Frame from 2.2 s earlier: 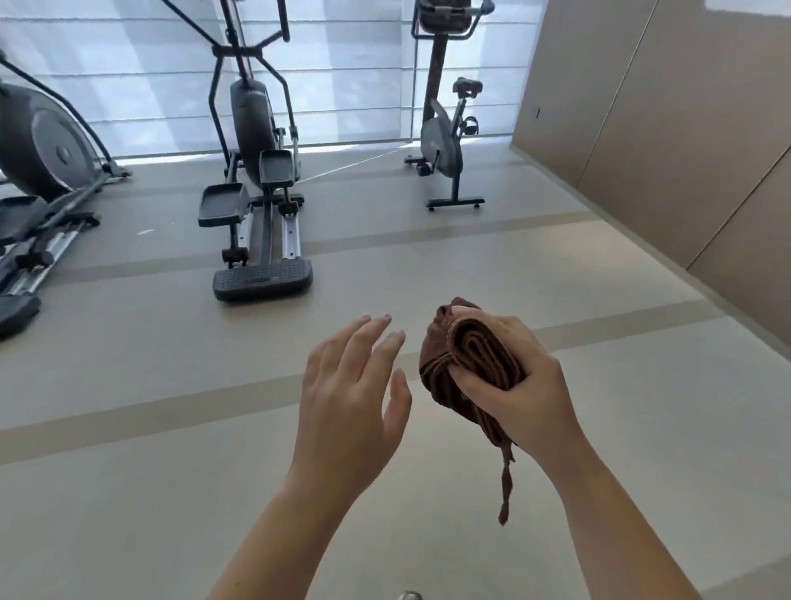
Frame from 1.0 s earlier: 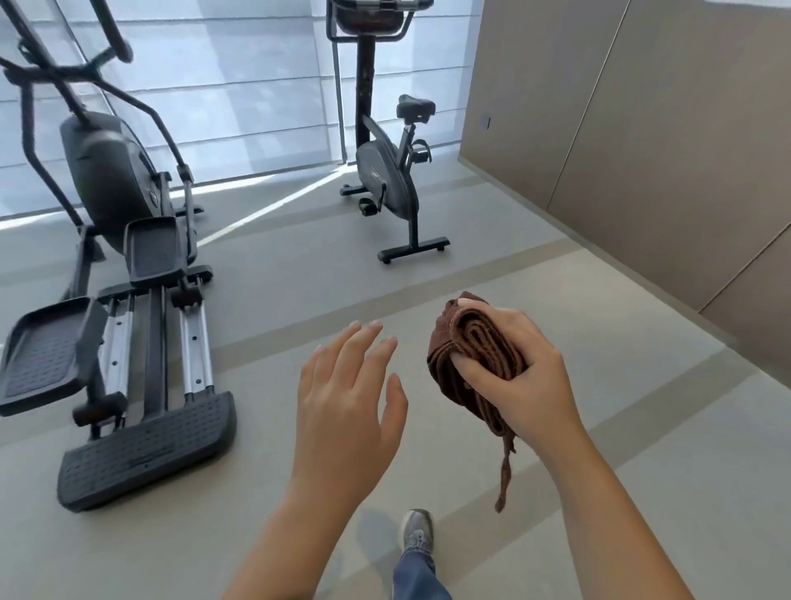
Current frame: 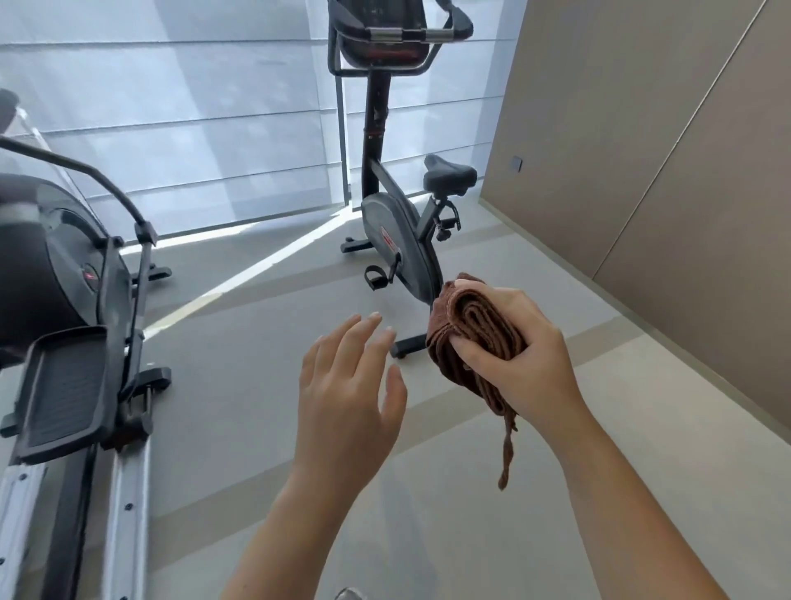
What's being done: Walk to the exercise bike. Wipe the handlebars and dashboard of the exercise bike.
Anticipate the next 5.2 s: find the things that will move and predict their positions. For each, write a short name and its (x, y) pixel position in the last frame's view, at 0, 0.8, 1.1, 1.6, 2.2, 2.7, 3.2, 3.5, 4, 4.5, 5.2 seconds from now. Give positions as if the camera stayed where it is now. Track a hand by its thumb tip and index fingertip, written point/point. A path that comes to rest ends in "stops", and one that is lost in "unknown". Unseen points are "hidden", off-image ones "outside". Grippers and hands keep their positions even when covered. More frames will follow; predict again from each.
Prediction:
rolled brown towel: (475, 339) (398, 131) (379, 106) (337, 58) outside outside outside outside outside outside outside
left hand: (386, 364)/(385, 335) (362, 134)/(361, 128) (349, 110)/(348, 107) (315, 66)/(316, 63) (317, 12)/(319, 7) (320, 2)/outside (321, 2)/outside (321, 1)/outside outside outside outside
right hand: (452, 343)/(455, 284) (387, 133)/(391, 107) (371, 112)/(372, 86) (332, 63)/(331, 39) (334, 3)/outside (332, 6)/outside outside (326, 5)/outside (331, 5)/outside outside outside

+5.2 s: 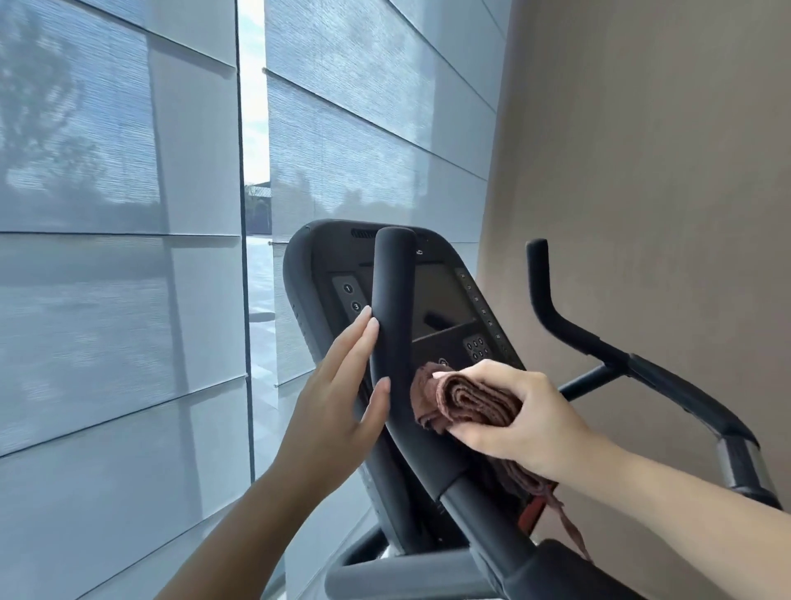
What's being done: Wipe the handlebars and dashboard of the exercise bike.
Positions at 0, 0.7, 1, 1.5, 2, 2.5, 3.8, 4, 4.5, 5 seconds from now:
rolled brown towel: (467, 406) (457, 364) (438, 341) (433, 339) (426, 326) (418, 325) (426, 371) (462, 450) (402, 329) (370, 372)
left hand: (385, 377)/(378, 316) (384, 377)/(378, 318) (387, 375)/(378, 315) (387, 374)/(377, 317) (386, 378)/(375, 316) (385, 379)/(377, 314) (387, 378)/(369, 319) (389, 378)/(372, 319) (379, 351)/(364, 291) (380, 352)/(368, 295)
right hand: (446, 432)/(435, 396) (437, 372)/(429, 323) (427, 333)/(432, 300) (443, 317)/(423, 286) (409, 294)/(445, 257) (379, 353)/(422, 247) (406, 379)/(389, 314) (450, 462)/(409, 392) (385, 313)/(392, 255) (361, 381)/(365, 328)

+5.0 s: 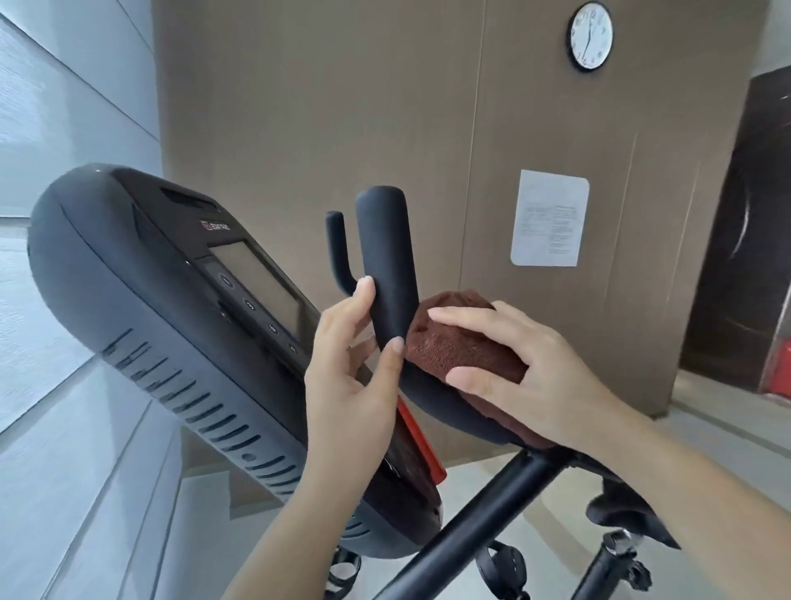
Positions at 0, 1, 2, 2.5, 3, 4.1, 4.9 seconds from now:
rolled brown towel: (470, 353) (414, 341) (352, 238) (366, 322) (405, 404) (530, 442) (513, 375)
left hand: (401, 340)/(381, 275) (240, 318)/(238, 303) (259, 370)/(239, 317) (275, 375)/(242, 315) (273, 384)/(245, 318) (391, 402)/(373, 326) (430, 382)/(364, 286)
right hand: (442, 371)/(424, 312) (381, 352)/(411, 300) (327, 260)/(342, 211) (338, 317)/(361, 260) (382, 411)/(389, 366) (518, 458)/(502, 423) (465, 379)/(452, 335)

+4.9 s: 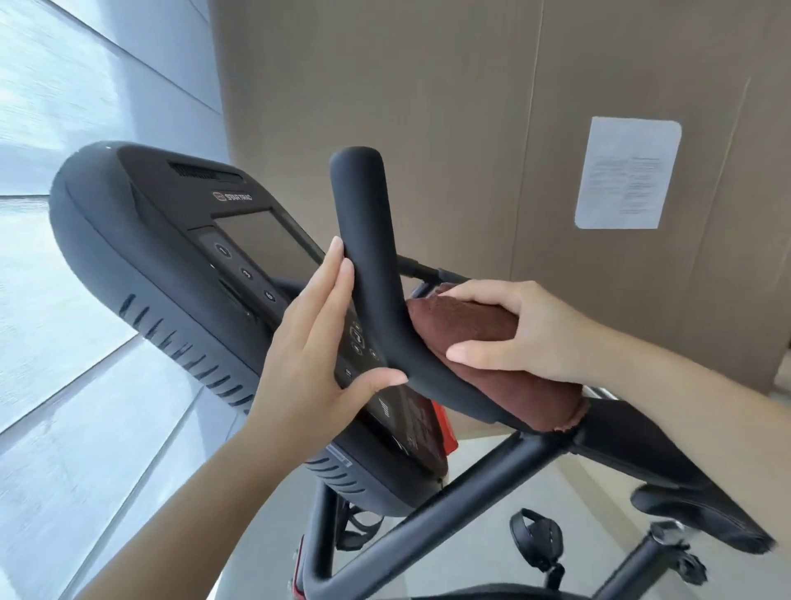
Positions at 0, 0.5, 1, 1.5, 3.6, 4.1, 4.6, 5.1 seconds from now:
rolled brown towel: (492, 354) (500, 354) (512, 311) (473, 329) (660, 400) (704, 384) (712, 406) (657, 425)
left hand: (407, 356)/(342, 254) (411, 338)/(349, 258) (393, 309)/(364, 251) (393, 298)/(387, 243) (557, 409)/(520, 381) (559, 411)/(519, 390) (554, 407)/(515, 388) (555, 407)/(512, 387)
right hand: (441, 355)/(425, 308) (445, 353)/(428, 295) (482, 315)/(481, 258) (441, 353)/(457, 290) (640, 423)/(598, 362) (661, 396)/(663, 351) (668, 409)/(674, 374) (637, 460)/(611, 406)

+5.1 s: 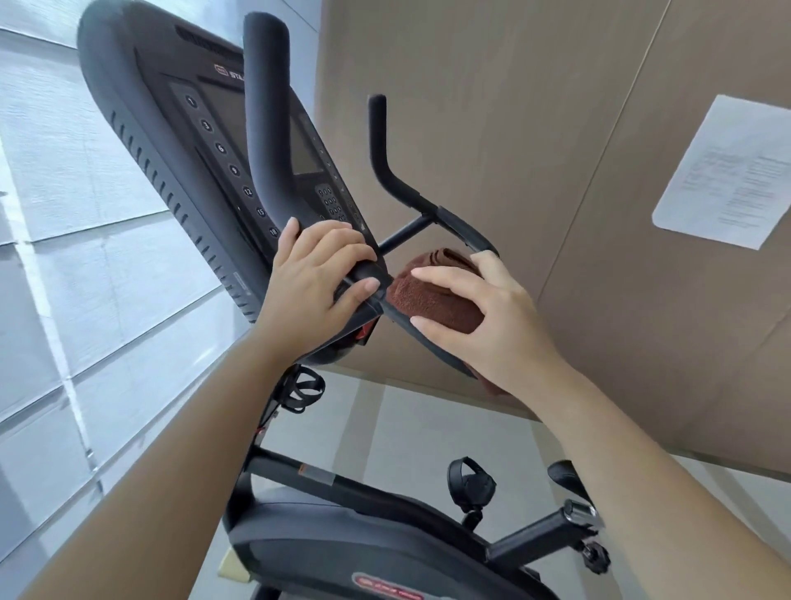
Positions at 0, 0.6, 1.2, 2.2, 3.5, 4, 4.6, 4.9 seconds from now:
rolled brown towel: (441, 299) (422, 312) (553, 385) (484, 308) (488, 294) (524, 290) (518, 299) (534, 323)
left hand: (376, 269)/(366, 258) (376, 270)/(368, 254) (376, 270)/(368, 255) (467, 334)/(416, 272) (484, 349)/(411, 286) (525, 330)/(481, 265) (536, 348)/(497, 333) (533, 346)/(503, 338)
right hand: (413, 319)/(409, 273) (388, 331)/(393, 284) (522, 393)/(513, 358) (457, 308)/(438, 275) (471, 296)/(455, 276) (521, 306)/(502, 280) (515, 302)/(506, 276) (539, 328)/(522, 306)

